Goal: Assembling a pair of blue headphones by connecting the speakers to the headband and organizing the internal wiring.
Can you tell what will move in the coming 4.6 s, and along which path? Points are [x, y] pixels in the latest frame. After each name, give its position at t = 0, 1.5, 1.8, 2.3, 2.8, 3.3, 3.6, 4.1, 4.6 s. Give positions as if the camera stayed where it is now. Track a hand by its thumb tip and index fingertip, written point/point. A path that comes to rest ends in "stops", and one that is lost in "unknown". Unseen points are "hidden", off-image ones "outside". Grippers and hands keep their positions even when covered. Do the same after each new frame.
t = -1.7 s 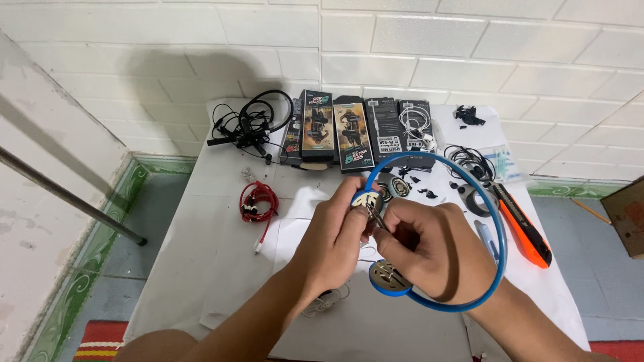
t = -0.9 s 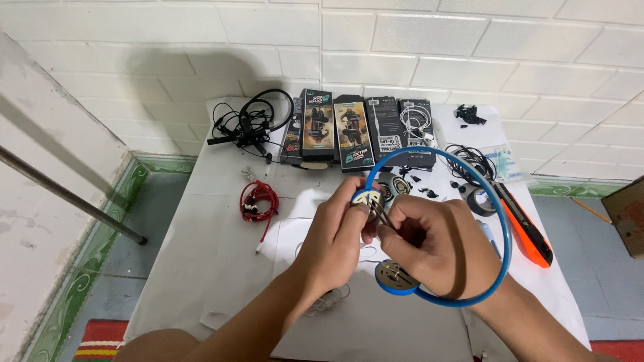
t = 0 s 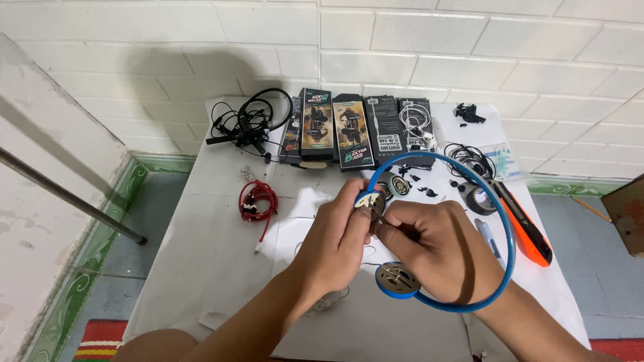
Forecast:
blue headphones: [499, 206] [500, 197] [499, 194] [441, 185] [449, 186] [440, 182] [420, 188] [409, 193] [465, 184]
metal tweezers: [379, 215] [383, 208] [380, 212] [476, 191] [442, 227] [417, 254] stops
round speaker with pale blue cover: [399, 186] [399, 186] [399, 186] [399, 186] [399, 186] [399, 186] [402, 182] [419, 182] [425, 173]
left hand: [364, 211]/[381, 196] [367, 208]/[380, 195] [366, 206]/[381, 198] [351, 182]/[369, 189] [355, 188]/[370, 191] [347, 191]/[368, 195] [330, 189]/[364, 202] [324, 192]/[364, 206] [383, 260]/[372, 255]
right hand: [383, 230]/[393, 255] [387, 224]/[396, 245] [382, 229]/[389, 248] [467, 182]/[464, 188] [405, 253]/[420, 247] [417, 216]/[422, 189] [397, 210]/[411, 203] [411, 201]/[405, 183] [417, 188]/[421, 177]

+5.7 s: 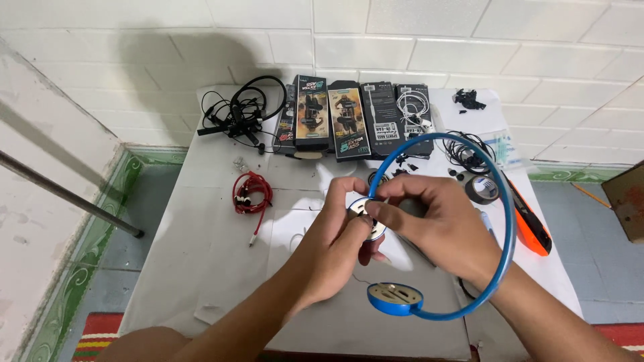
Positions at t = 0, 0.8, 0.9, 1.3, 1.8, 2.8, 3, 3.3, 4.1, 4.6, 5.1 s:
blue headphones: [505, 201] [506, 213] [495, 204] [469, 196] [462, 194] [466, 196] [469, 206] [472, 201] [396, 208] [459, 228] [408, 232]
round speaker with pale blue cover: [411, 208] [409, 212] [409, 213] [439, 196] [420, 218] [425, 222] stops
light blue craft knife: [487, 222] [487, 222] hidden hidden hidden [492, 242] [481, 188] [441, 180] [407, 209] [389, 215] [389, 200]
left hand: [362, 222]/[370, 194] [364, 223]/[371, 196] [363, 217]/[371, 195] [354, 214]/[375, 198] [357, 208]/[376, 202] [361, 203]/[377, 204] [365, 210]/[380, 209] [362, 204]/[380, 203] [372, 201]/[358, 202] [377, 207]/[356, 203] [394, 238]/[376, 219]
right hand: [376, 215]/[370, 211] [376, 216]/[371, 219] [373, 214]/[370, 218] [432, 206]/[424, 187] [419, 223]/[408, 210] [496, 226]/[492, 225] [480, 207]/[495, 211] [445, 184]/[438, 179] [414, 222]/[395, 206] [387, 235]/[385, 217] [396, 218]/[383, 199]

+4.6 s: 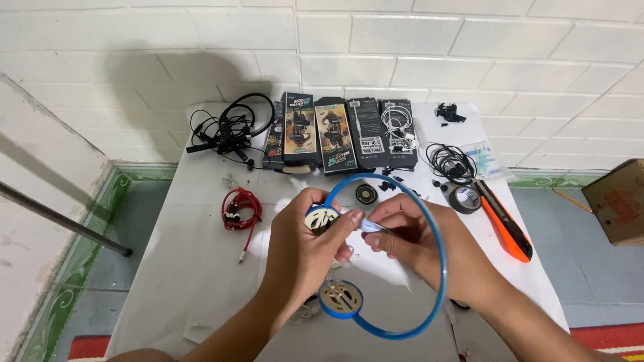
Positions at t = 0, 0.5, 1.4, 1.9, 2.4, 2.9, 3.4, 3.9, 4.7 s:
blue headphones: [438, 236] [391, 242] [387, 242] [398, 248] [412, 263] [403, 266] [336, 254] [337, 256] [325, 258]
light blue craft knife: [371, 226] [372, 212] [365, 211] [359, 224] [362, 231] [366, 248] [366, 251] [362, 253] [365, 243]
left hand: [360, 219]/[341, 216] [377, 249]/[361, 230] [368, 253]/[356, 227] [368, 250]/[352, 235] [366, 260]/[354, 250] [367, 274]/[366, 259] [368, 261]/[364, 250] [365, 262]/[359, 250] [354, 261]/[353, 248]
right hand: [372, 245]/[369, 228] [379, 229]/[367, 211] [364, 224]/[364, 227] [365, 224]/[362, 235] [367, 246]/[365, 241] [383, 238]/[370, 215] [371, 251]/[357, 223] [377, 254]/[358, 234] [394, 223]/[364, 204]

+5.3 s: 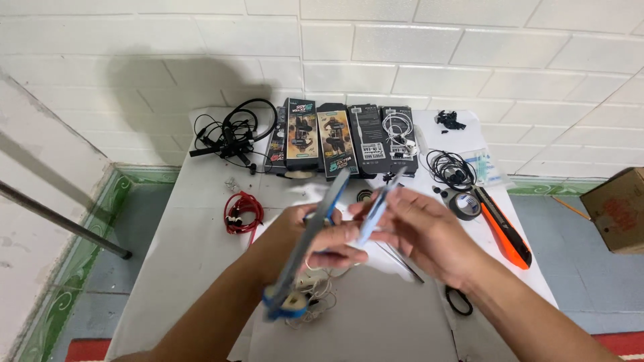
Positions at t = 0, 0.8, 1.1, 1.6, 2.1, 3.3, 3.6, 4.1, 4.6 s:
blue headphones: [314, 229] [404, 195] [410, 200] [400, 199] [416, 186] [393, 193] [408, 198] [428, 199] [435, 206]
light blue craft knife: [374, 215] [351, 232] [352, 237] [358, 225] [360, 232] [356, 236] [359, 235] [362, 231] [369, 242]
left hand: [354, 229]/[339, 227] [306, 199]/[340, 203] [314, 199]/[341, 208] [311, 202]/[338, 204] [311, 194]/[345, 192] [310, 189]/[343, 202] [310, 194]/[347, 205] [307, 193]/[344, 204] [314, 197]/[351, 211]
right hand: [391, 192]/[362, 195] [360, 247]/[352, 235] [363, 249]/[355, 237] [366, 241]/[360, 224] [364, 247]/[355, 232] [376, 255]/[362, 239] [365, 247]/[361, 238] [367, 247]/[354, 219] [359, 248]/[359, 232]

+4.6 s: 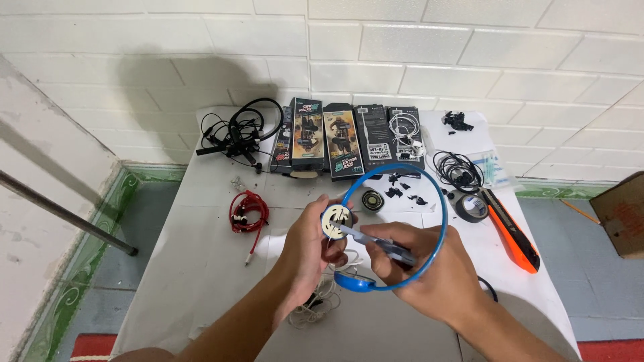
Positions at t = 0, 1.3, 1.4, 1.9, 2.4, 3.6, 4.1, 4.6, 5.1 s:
blue headphones: [443, 209] [466, 238] [468, 237] [468, 237] [470, 234] [470, 232] [461, 217] [460, 220] [446, 213]
light blue craft knife: [376, 244] [388, 267] [389, 263] [389, 265] [390, 262] [394, 260] [406, 249] [397, 252] [426, 230]
left hand: [321, 197]/[358, 213] [342, 222]/[366, 221] [344, 222]/[365, 218] [342, 222]/[365, 219] [342, 220]/[366, 221] [343, 220]/[368, 220] [334, 213]/[360, 211] [335, 214]/[359, 210] [334, 208]/[358, 204]
right hand: [367, 250]/[366, 234] [364, 268]/[358, 246] [364, 260]/[359, 239] [362, 261]/[355, 242] [363, 263]/[354, 244] [364, 262]/[354, 241] [369, 249]/[366, 238] [366, 252]/[363, 239] [386, 231]/[379, 218]

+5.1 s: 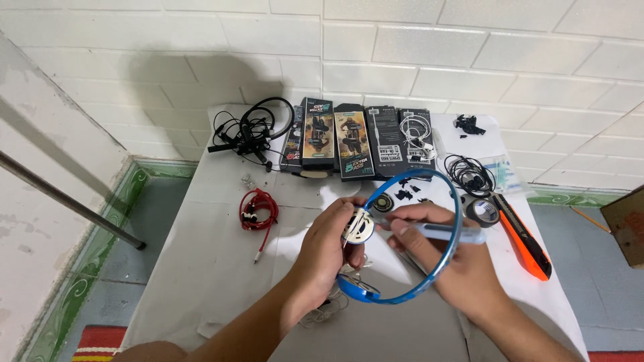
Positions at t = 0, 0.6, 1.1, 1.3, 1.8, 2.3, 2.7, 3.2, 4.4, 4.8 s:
blue headphones: [459, 216] [465, 213] [477, 214] [476, 219] [484, 221] [440, 204] [407, 190] [352, 201] [391, 201] [442, 219]
light blue craft knife: [438, 232] [423, 248] [424, 250] [434, 244] [420, 255] [425, 258] [413, 253] [431, 222] [399, 235] [389, 238]
left hand: [345, 207]/[368, 204] [346, 208]/[374, 203] [351, 216]/[375, 206] [351, 221]/[374, 206] [362, 227]/[372, 207] [344, 214]/[360, 199] [331, 221]/[354, 202] [346, 240]/[361, 229] [334, 216]/[359, 210] [333, 221]/[361, 216]
right hand: [397, 232]/[390, 219] [382, 247]/[377, 231] [384, 247]/[378, 236] [393, 242]/[389, 228] [382, 250]/[383, 228] [394, 251]/[393, 247] [394, 255]/[391, 251] [401, 222]/[403, 218] [392, 247]/[387, 228] [390, 252]/[380, 230]

